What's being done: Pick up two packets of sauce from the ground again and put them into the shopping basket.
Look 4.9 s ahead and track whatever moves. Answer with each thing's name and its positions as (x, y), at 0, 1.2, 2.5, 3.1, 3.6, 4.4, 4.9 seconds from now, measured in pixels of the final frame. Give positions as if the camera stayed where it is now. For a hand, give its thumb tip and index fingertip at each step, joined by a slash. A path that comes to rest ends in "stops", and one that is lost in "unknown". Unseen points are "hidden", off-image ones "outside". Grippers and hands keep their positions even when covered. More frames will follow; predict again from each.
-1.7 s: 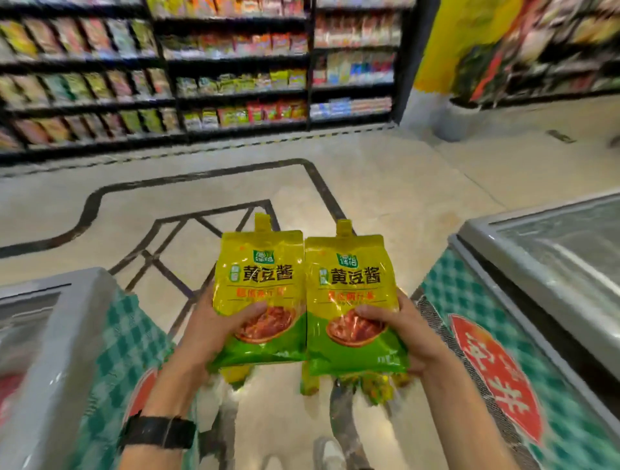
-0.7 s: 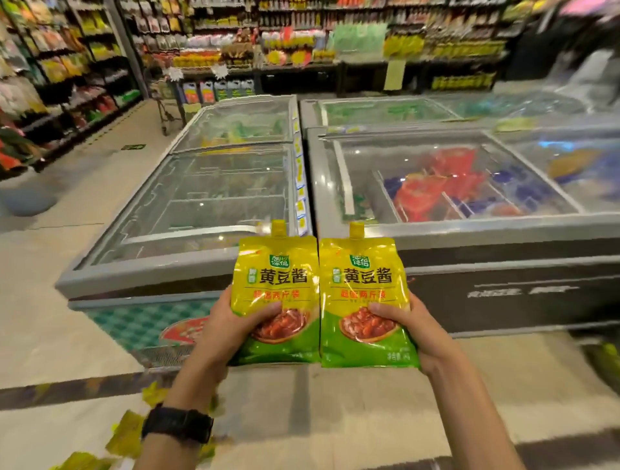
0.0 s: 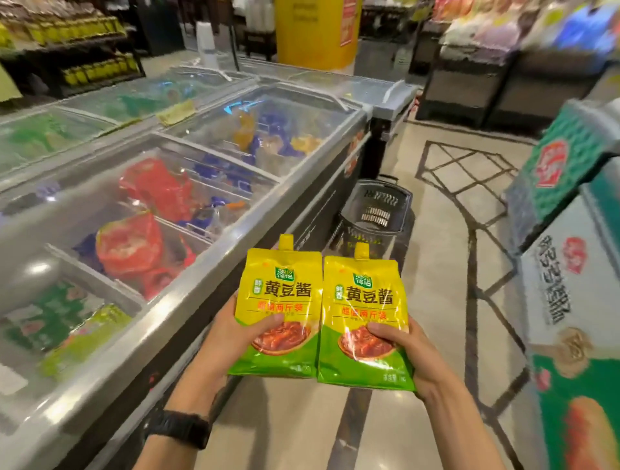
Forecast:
yellow-green soybean sauce pouch: (279, 312) (378, 161) (364, 222) (363, 231) (359, 239) stops
yellow-green soybean sauce pouch: (364, 321) (416, 172) (385, 208) (370, 223) stops
left hand: (281, 320)/(270, 293) (380, 154)/(372, 160) (365, 222)/(360, 219) (362, 233)/(365, 225) (362, 242)/(359, 238) (368, 245)/(363, 244) (367, 245)/(363, 243)
right hand: (367, 330)/(368, 307) (416, 170)/(420, 174) (384, 209)/(388, 209) (371, 224)/(368, 221) (375, 224)/(371, 221) (369, 228)/(364, 224) (369, 232)/(366, 226)

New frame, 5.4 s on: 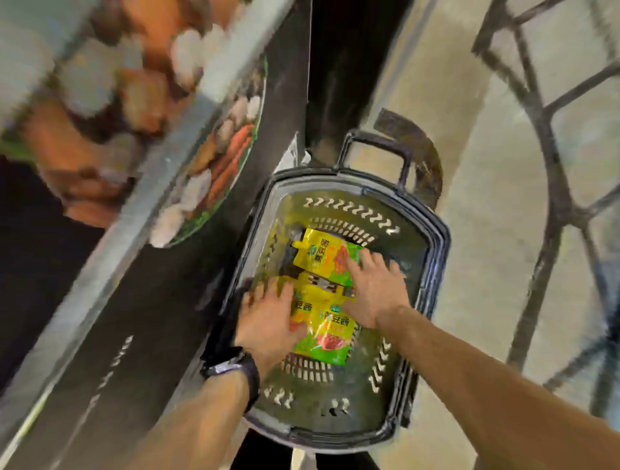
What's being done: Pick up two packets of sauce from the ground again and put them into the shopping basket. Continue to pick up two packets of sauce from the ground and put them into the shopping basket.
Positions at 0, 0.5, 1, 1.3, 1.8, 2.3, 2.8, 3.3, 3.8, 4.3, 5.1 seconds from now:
right hand: (341, 299)/(345, 256) outside/(414, 393) unknown

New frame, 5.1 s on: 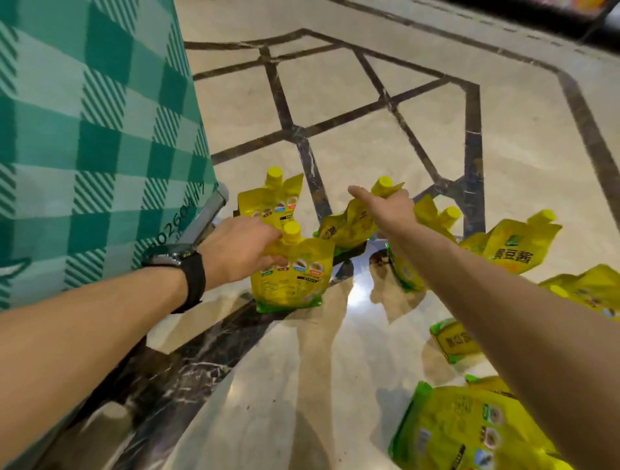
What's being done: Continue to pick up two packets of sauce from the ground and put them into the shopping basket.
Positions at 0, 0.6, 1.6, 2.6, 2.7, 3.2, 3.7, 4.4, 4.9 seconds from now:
yellow-green soybean sauce pouch: (293, 273) (290, 271) (262, 278) (263, 306) (266, 310) (266, 303) (265, 285) (265, 288) (265, 282)
yellow-green soybean sauce pouch: (353, 221) (357, 218) (350, 258) (363, 286) (363, 285) (347, 287) (349, 289) (330, 289) (326, 290)
left hand: (290, 261)/(267, 249) (288, 260)/(264, 253) (235, 248)/(281, 246) (262, 301)/(261, 276) (262, 316)/(262, 278) (265, 332)/(246, 283) (266, 304)/(241, 270) (272, 309)/(234, 262) (282, 312)/(234, 258)
right hand: (347, 183)/(385, 196) (375, 207)/(374, 207) (368, 260)/(372, 254) (371, 317)/(369, 285) (365, 307)/(369, 278) (348, 297)/(344, 274) (346, 317)/(353, 284) (325, 314)/(335, 272) (314, 312)/(335, 267)

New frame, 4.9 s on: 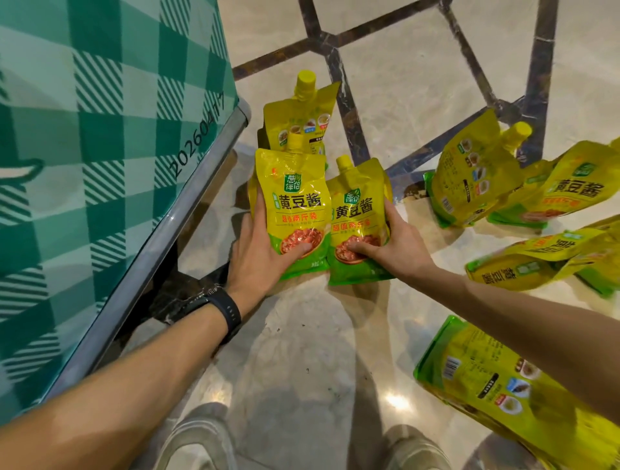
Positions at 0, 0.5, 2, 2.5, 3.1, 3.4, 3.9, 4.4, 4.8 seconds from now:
yellow-green soybean sauce pouch: (294, 211) (296, 245) (292, 254) hidden hidden hidden hidden hidden hidden
yellow-green soybean sauce pouch: (357, 223) (365, 236) (369, 247) hidden hidden hidden hidden hidden hidden
left hand: (312, 243)/(261, 184) (311, 271)/(280, 219) (299, 265)/(274, 226) unknown
right hand: (346, 243)/(369, 198) (360, 254)/(370, 220) (366, 257)/(377, 213) unknown

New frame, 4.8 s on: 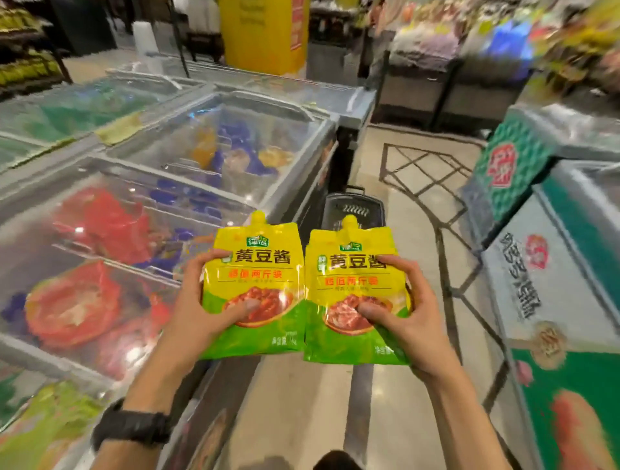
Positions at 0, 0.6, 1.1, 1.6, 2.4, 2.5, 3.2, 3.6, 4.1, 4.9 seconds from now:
yellow-green soybean sauce pouch: (255, 290) (328, 195) (335, 167) (355, 183) (357, 251) (356, 254) (356, 250) (358, 262) stops
yellow-green soybean sauce pouch: (356, 295) (387, 229) (381, 188) (386, 189) (342, 236) (342, 242) (344, 242) (346, 242) stops
left hand: (263, 312)/(232, 261) (331, 200)/(316, 179) (337, 166)/(326, 159) (361, 179)/(345, 180) (361, 251)/(354, 245) (359, 255)/(352, 249) (354, 251)/(352, 246) (358, 261)/(356, 256) (362, 262)/(359, 256) (359, 260)/(353, 254)
right hand: (356, 309)/(375, 261) (391, 210)/(401, 192) (379, 166)/(388, 157) (386, 174)/(388, 164) (347, 227)/(338, 223) (348, 234)/(339, 230) (345, 238)/(336, 233) stops

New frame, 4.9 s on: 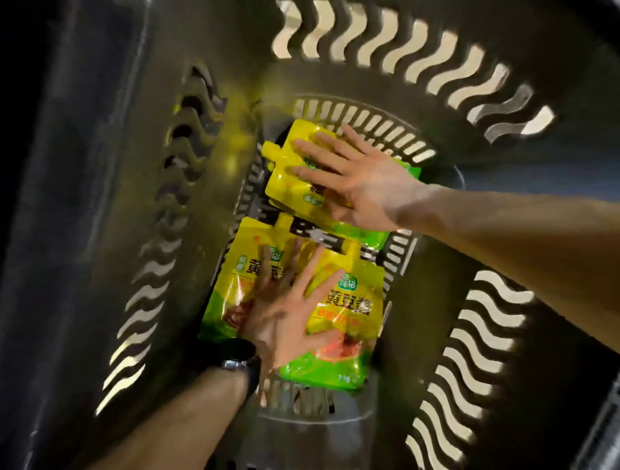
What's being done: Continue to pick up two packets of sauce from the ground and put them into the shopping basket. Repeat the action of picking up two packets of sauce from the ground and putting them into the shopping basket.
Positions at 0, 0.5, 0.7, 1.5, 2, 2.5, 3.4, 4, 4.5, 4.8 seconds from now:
left hand: (337, 330)/(334, 268) (323, 349)/(326, 285) (305, 350)/(302, 269) unknown
right hand: (329, 206)/(296, 167) (334, 216)/(308, 178) (368, 240)/(336, 167) unknown

